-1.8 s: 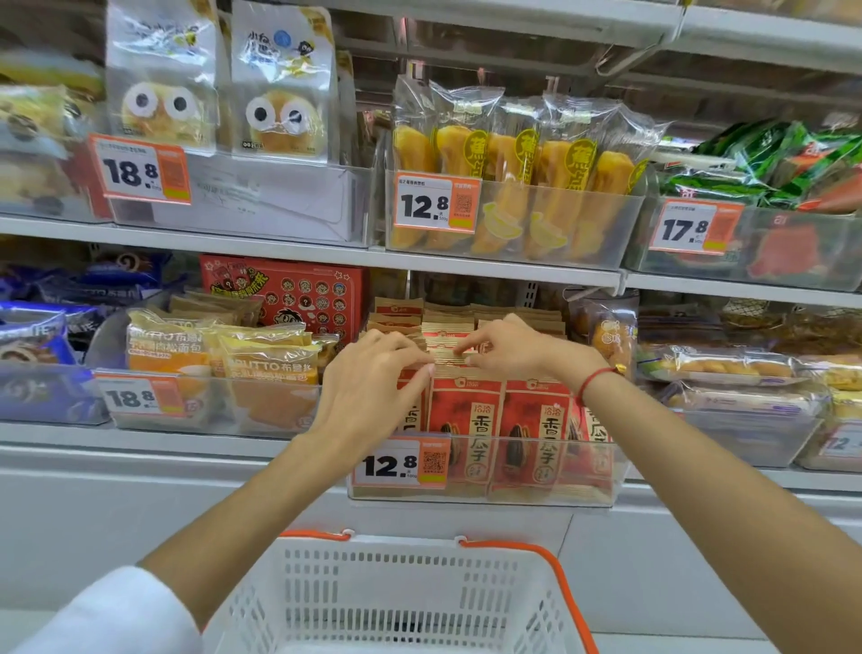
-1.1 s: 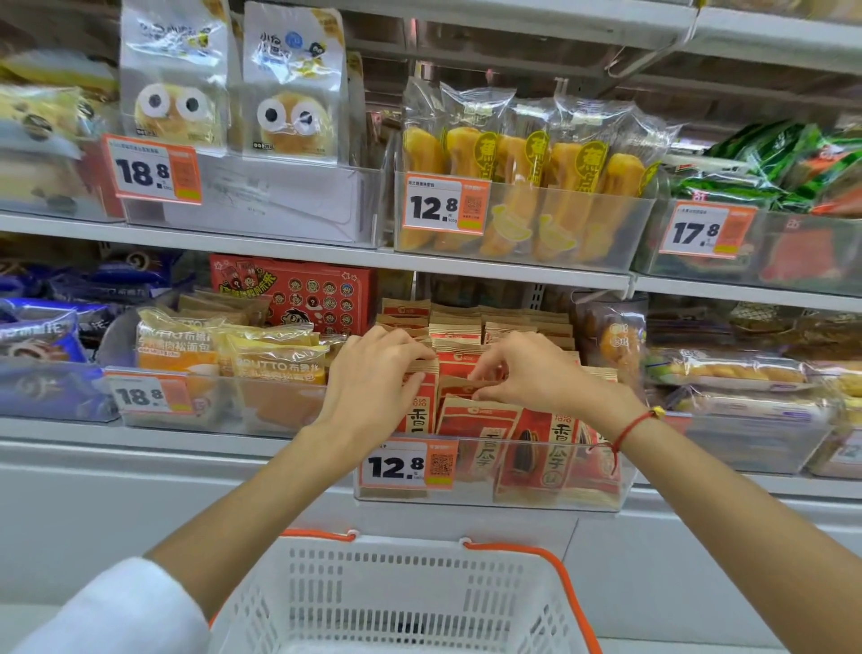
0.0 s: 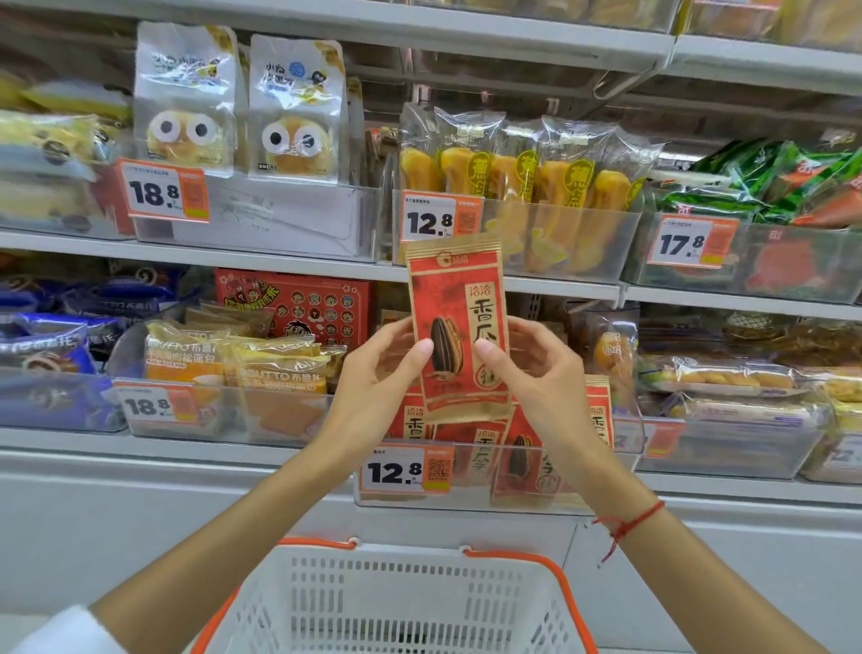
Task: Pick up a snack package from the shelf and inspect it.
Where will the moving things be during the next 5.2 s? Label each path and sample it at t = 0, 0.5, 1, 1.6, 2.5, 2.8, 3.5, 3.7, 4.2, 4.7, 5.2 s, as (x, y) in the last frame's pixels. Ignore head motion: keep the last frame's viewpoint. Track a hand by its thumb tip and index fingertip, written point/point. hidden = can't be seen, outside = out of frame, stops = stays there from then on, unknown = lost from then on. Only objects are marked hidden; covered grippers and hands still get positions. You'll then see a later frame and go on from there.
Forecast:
red sunflower seed packet: (458, 328) (450, 391) (461, 411) (440, 370) (442, 364) (481, 406) (448, 365) (444, 358) (457, 362) (471, 308) (459, 335)
left hand: (429, 342)/(436, 315) (425, 395)/(428, 372) (433, 409)/(444, 385) (480, 398)/(418, 335) (432, 371)/(443, 348) (460, 396)/(475, 371) (429, 380)/(427, 355) (443, 380)/(422, 357) (418, 366)/(437, 359) (447, 324)/(451, 317) (435, 329)/(431, 312)
right hand: (475, 343)/(489, 318) (483, 383)/(482, 370) (491, 376)/(489, 366) (439, 411)/(457, 359) (459, 387)/(482, 358) (506, 359)/(512, 347) (483, 385)/(492, 344) (436, 424)/(477, 348) (486, 394)/(445, 389) (511, 333)/(517, 299) (484, 352)/(491, 344)

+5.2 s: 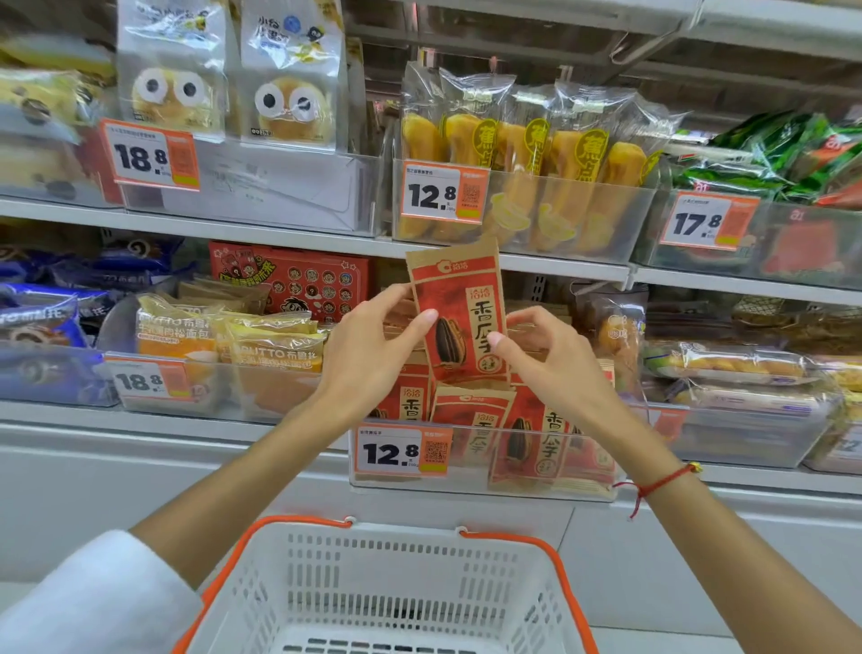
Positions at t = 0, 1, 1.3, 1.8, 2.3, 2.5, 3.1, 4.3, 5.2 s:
red sunflower seed packet: (461, 314) (466, 367) (468, 380) (468, 377) hidden hidden hidden hidden hidden
red sunflower seed packet: hidden hidden (468, 354) (458, 350) (475, 317) (489, 280) (477, 350) (488, 304) (499, 340)
left hand: (435, 307)/(432, 290) (451, 337)/(452, 326) (457, 361)/(459, 364) (439, 321)/(442, 308) (466, 311)/(457, 287) (469, 280)/(467, 258) (458, 349)/(450, 316) (487, 325)/(441, 285) (476, 334)/(491, 314)
right hand: (486, 333)/(494, 325) (478, 342)/(473, 334) (482, 372)/(468, 371) (467, 349)/(464, 328) (496, 272)/(494, 266) (519, 246)/(525, 217) (505, 335)/(511, 321) (479, 357)/(517, 296) (524, 316)/(541, 308)

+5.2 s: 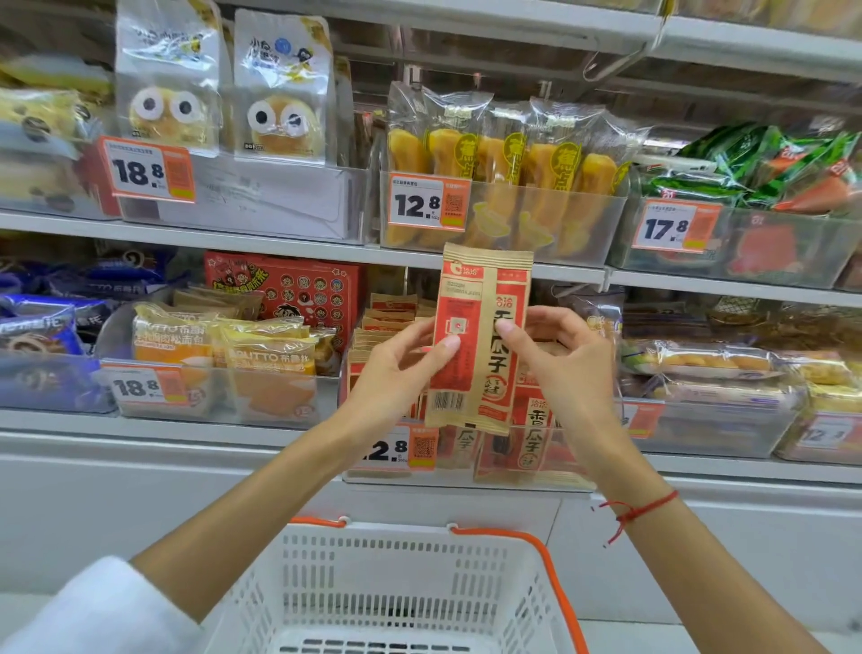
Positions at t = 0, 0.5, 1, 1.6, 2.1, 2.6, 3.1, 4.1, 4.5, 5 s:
red sunflower seed packet: (478, 338) (477, 346) (434, 304) (453, 306) (455, 273) (437, 299) (434, 297) (448, 360) (451, 373) (449, 376)
left hand: (456, 333)/(470, 314) (451, 342)/(461, 317) (430, 315)/(415, 303) (428, 306)/(436, 288) (431, 275)/(423, 259) (407, 264)/(412, 258) (411, 255)/(416, 251) (443, 343)/(438, 349) (443, 344)/(443, 336) (410, 332)/(412, 329)
right hand: (500, 316)/(516, 308) (509, 317)/(524, 300) (434, 378)/(475, 298) (488, 347)/(459, 336) (512, 282)/(487, 273) (460, 302)/(459, 282) (449, 299)/(457, 291) (459, 326)/(456, 331) (461, 361)/(461, 361) (440, 342)/(448, 339)

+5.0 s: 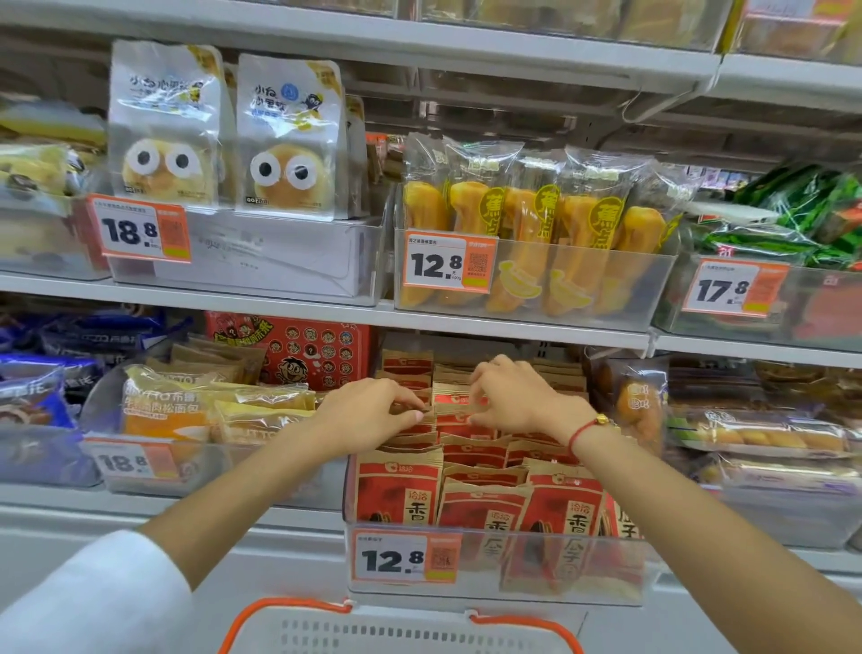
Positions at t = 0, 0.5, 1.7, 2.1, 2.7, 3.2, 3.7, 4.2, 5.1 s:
red sunflower seed packet: (459, 417) (474, 411) (490, 383) (495, 402) (469, 360) (441, 348) (478, 373) (466, 364) (497, 382)
left hand: (428, 411)/(429, 403) (437, 392)/(435, 367) (464, 358)/(465, 337) (473, 383)/(470, 356) (446, 350)/(438, 329) (483, 336)/(447, 319) (495, 346)/(485, 319) (445, 346)/(438, 321) (466, 343)/(470, 318)
right hand: (461, 416)/(470, 410) (485, 389)/(484, 382) (503, 387)/(503, 365) (526, 358)/(513, 357) (491, 400)/(487, 371) (458, 413)/(474, 358) (458, 433)/(461, 376) (455, 400)/(501, 351) (522, 342)/(549, 309)

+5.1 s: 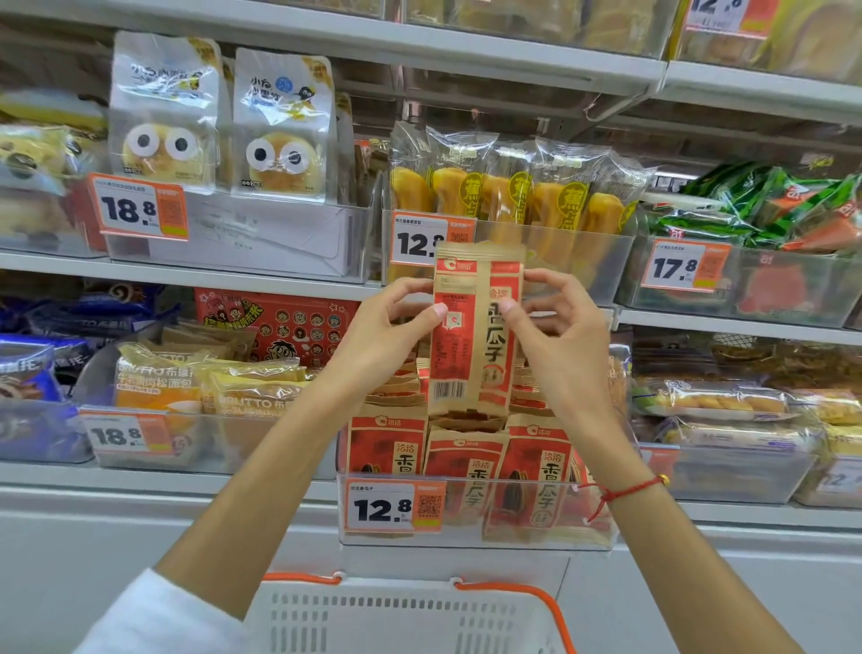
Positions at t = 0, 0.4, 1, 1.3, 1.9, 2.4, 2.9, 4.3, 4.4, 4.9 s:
red sunflower seed packet: (475, 333) (463, 289) (474, 325) (443, 307) (426, 338) (455, 384) (456, 404) hidden hidden hidden
red sunflower seed packet: hidden hidden hidden hidden hidden hidden (447, 375) (464, 301) (459, 313) (461, 342)
left hand: (448, 299)/(451, 277) (436, 281)/(428, 262) (441, 293)/(440, 267) (416, 294)/(411, 273) (391, 314)/(389, 307) (438, 372)/(434, 377) (446, 363)/(444, 365) (446, 285)/(446, 258) (438, 299)/(441, 277) (435, 341)/(430, 317)
right hand: (497, 298)/(521, 270) (472, 319)/(506, 285) (493, 349)/(471, 329) (480, 326)/(461, 315) (460, 339)/(446, 339) (465, 357)/(461, 353) (455, 394)/(452, 397) (493, 311)/(491, 292) (485, 318)/(479, 305) (479, 336)/(479, 325)

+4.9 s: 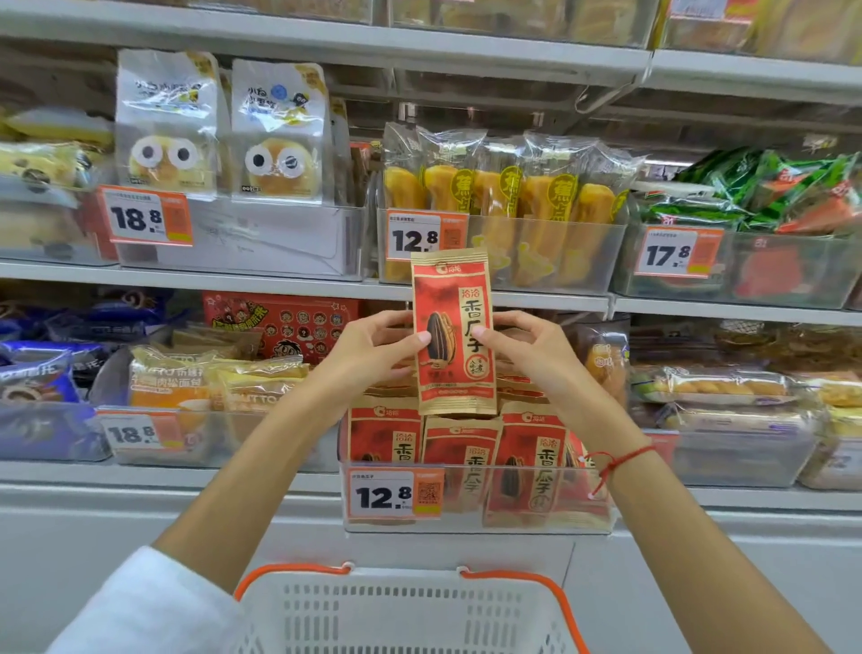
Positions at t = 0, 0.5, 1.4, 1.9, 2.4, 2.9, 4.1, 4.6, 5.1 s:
red sunflower seed packet: (454, 333) (461, 337) (447, 303) (436, 296) (453, 295) (443, 305) (450, 290) (454, 280) (451, 288)
left hand: (428, 332)/(424, 310) (436, 334)/(434, 308) (424, 313)/(416, 285) (463, 299)/(410, 282) (445, 294)/(440, 271) (433, 294)/(421, 274) (423, 285)/(421, 265) (446, 276)/(434, 261) (420, 281)/(416, 266)
right hand: (470, 326)/(472, 316) (493, 294)/(494, 290) (456, 343)/(463, 318) (434, 345)/(457, 313) (439, 351)/(478, 282) (423, 352)/(472, 285) (484, 297)/(486, 272) (438, 327)/(482, 266) (487, 297)/(453, 314)

